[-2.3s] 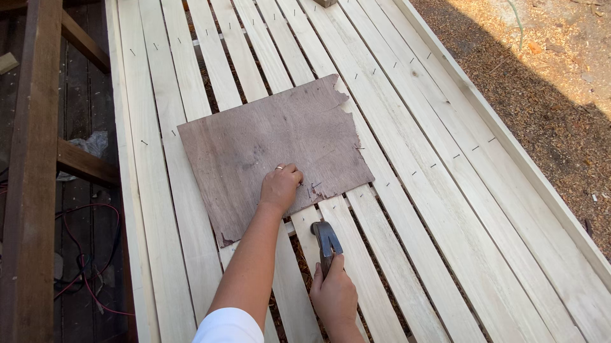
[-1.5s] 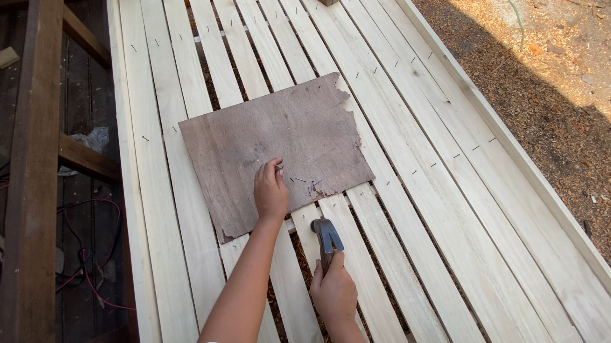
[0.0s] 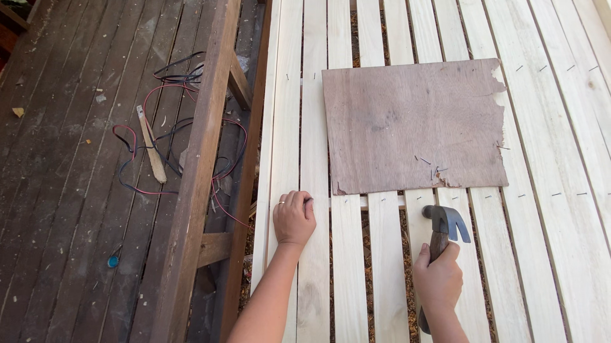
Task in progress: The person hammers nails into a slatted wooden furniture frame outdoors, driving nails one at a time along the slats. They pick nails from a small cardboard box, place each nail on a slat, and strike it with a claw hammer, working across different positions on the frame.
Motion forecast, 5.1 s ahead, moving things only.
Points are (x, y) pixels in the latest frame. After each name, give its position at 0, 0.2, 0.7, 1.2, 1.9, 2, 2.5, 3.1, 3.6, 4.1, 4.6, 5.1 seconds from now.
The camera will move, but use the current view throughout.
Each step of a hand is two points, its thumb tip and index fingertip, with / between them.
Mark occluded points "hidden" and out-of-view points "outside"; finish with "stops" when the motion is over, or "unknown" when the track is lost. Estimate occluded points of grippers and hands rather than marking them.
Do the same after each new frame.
claw hammer: (439, 243) (443, 245) (402, 240) (343, 223) (358, 241) (357, 242) (360, 210) (347, 217) (351, 223) (346, 229) (434, 237) (406, 229)
left hand: (310, 201)/(307, 201) (314, 204)/(311, 201) (318, 205)/(316, 207) (319, 206)/(315, 208) (306, 212)/(295, 193) (303, 220)/(282, 200) (308, 221)/(289, 201) (310, 221)/(290, 201) (308, 220)/(288, 201) (304, 221)/(285, 201) (294, 221)/(276, 202) (354, 186)/(353, 182)
right hand: (424, 247)/(443, 250) (425, 253)/(445, 248) (391, 267)/(403, 265) (342, 249)/(352, 241) (355, 267)/(366, 260) (355, 268)/(366, 260) (353, 244)/(363, 241) (344, 244)/(355, 236) (350, 250)/(359, 248) (347, 257)/(357, 254) (417, 253)/(426, 261) (393, 250)/(406, 254)

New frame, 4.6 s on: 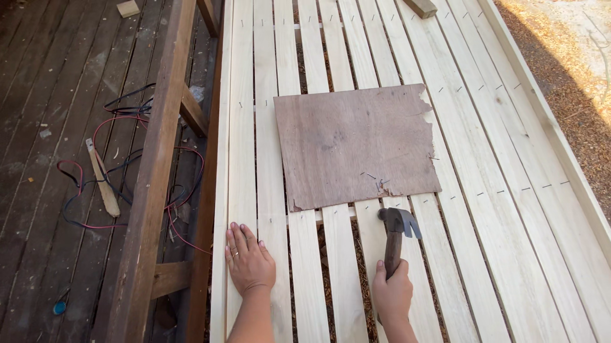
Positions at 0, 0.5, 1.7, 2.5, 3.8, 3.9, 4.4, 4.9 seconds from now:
claw hammer: (394, 243) (369, 238) (390, 237) (402, 236) (282, 235) stops
left hand: (261, 242)/(242, 224) (317, 202)/(315, 198) (234, 217)/(228, 215) (254, 221)/(253, 219) (261, 227)/(259, 226) (260, 227)/(259, 224) (260, 231)/(238, 199) (259, 229)/(232, 199)
right hand: (381, 261)/(389, 267) (358, 260)/(371, 263) (378, 257)/(392, 262) (388, 257)/(401, 261) (288, 263)/(300, 256) (288, 264)/(300, 261) (286, 259)/(297, 250) (288, 262)/(300, 259)

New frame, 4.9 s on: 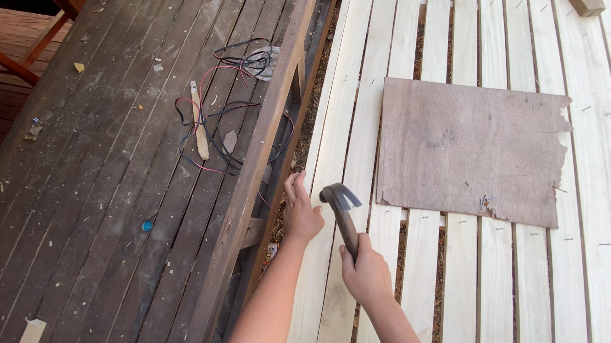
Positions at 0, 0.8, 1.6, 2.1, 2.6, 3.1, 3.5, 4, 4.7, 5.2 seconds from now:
claw hammer: (345, 221) (361, 232) (421, 258) (406, 255) (400, 252) (408, 249) (476, 273) (476, 308) outside outside
small steel nail: hidden hidden hidden hidden (414, 183) (383, 232) (389, 227) (381, 220) (389, 221) (407, 288)
left hand: (319, 208)/(302, 171) (316, 206)/(300, 171) (321, 190)/(324, 171) (428, 205)/(427, 187) (418, 183)/(415, 183) (386, 229)/(382, 228) (390, 224)/(386, 220) (381, 216)/(378, 214) (395, 209)/(390, 212) (411, 283)/(410, 276)
right hand: (343, 249)/(355, 250) (357, 257)/(367, 254) (404, 277)/(414, 282) (388, 274)/(398, 278) (383, 270)/(393, 274) (391, 265)/(401, 270) (455, 291)/(458, 298) (438, 319)/(452, 316) outside outside

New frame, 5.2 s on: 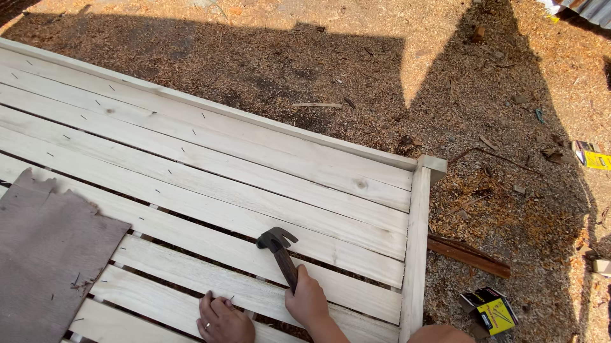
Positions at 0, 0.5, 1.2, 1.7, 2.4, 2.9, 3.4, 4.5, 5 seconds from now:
claw hammer: (284, 260) (269, 281) (279, 272) (305, 268) (342, 241) (345, 214) (325, 193) (229, 340) outside
small steel nail: (231, 299) (206, 328) (214, 323) (240, 316) (279, 288) (287, 266) outside outside outside
left hand: (226, 295)/(221, 294) (202, 327)/(202, 329) (209, 325)/(209, 325) (235, 319)/(234, 317) (277, 291)/(272, 291) (282, 265)/(276, 268) outside outside outside
right hand: (290, 290)/(297, 274) (272, 311)/(282, 291) (283, 304)/(290, 289) (305, 297)/(309, 287) (342, 273)/(346, 268) (347, 247)/(351, 241) (329, 220)/(332, 217) outside/(265, 335) outside

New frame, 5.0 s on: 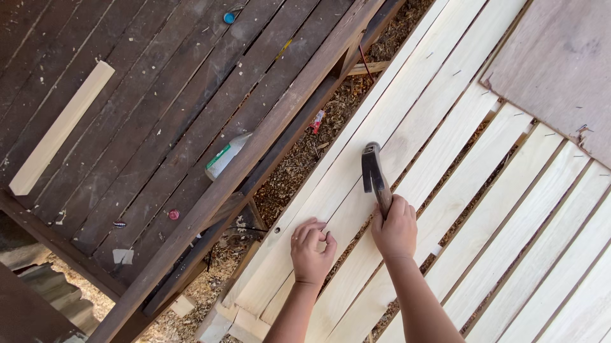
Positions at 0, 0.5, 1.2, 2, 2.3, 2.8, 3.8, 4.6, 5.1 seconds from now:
small steel nail: (324, 235) (321, 209) (326, 183) (337, 187) (335, 187) (331, 190) (333, 186) (338, 179) (337, 177)
left hand: (327, 234)/(322, 240) (325, 210)/(322, 208) (325, 182)/(322, 182) (333, 187)/(333, 186) (328, 191)/(332, 188) (328, 191)/(326, 191) (330, 186)/(329, 190) (334, 180)/(335, 185) (333, 177)/(335, 186)
right hand: (378, 207)/(391, 198) (382, 206)/(396, 202) (372, 207)/(384, 203) (375, 210)/(386, 205) (375, 210)/(386, 204) (377, 211)/(387, 204) (377, 212)/(387, 204) (382, 206)/(392, 200) (373, 230)/(383, 230)

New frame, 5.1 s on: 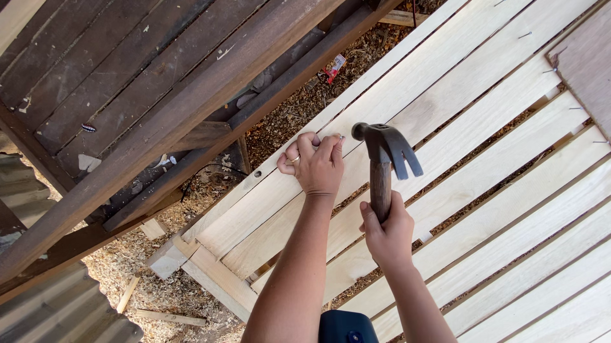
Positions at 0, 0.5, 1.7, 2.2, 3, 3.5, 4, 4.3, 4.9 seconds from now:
claw hammer: (381, 171) (366, 177) (379, 177) (379, 175) (374, 171) (365, 179) (366, 170) (371, 175) (479, 218)
left hand: (336, 138)/(336, 148) (335, 140)/(336, 148) (309, 134)/(302, 126) (311, 134)/(303, 124) (324, 191)/(319, 162) (317, 188)/(315, 159) (317, 186)/(314, 158) (317, 186)/(315, 158) (291, 190)/(289, 161)
right hand: (363, 203)/(373, 205) (358, 206)/(370, 199) (366, 203)/(376, 203) (366, 205)/(375, 206) (362, 201)/(373, 197) (356, 206)/(365, 202) (354, 198)/(366, 197) (360, 204)/(371, 206) (454, 231)/(476, 245)

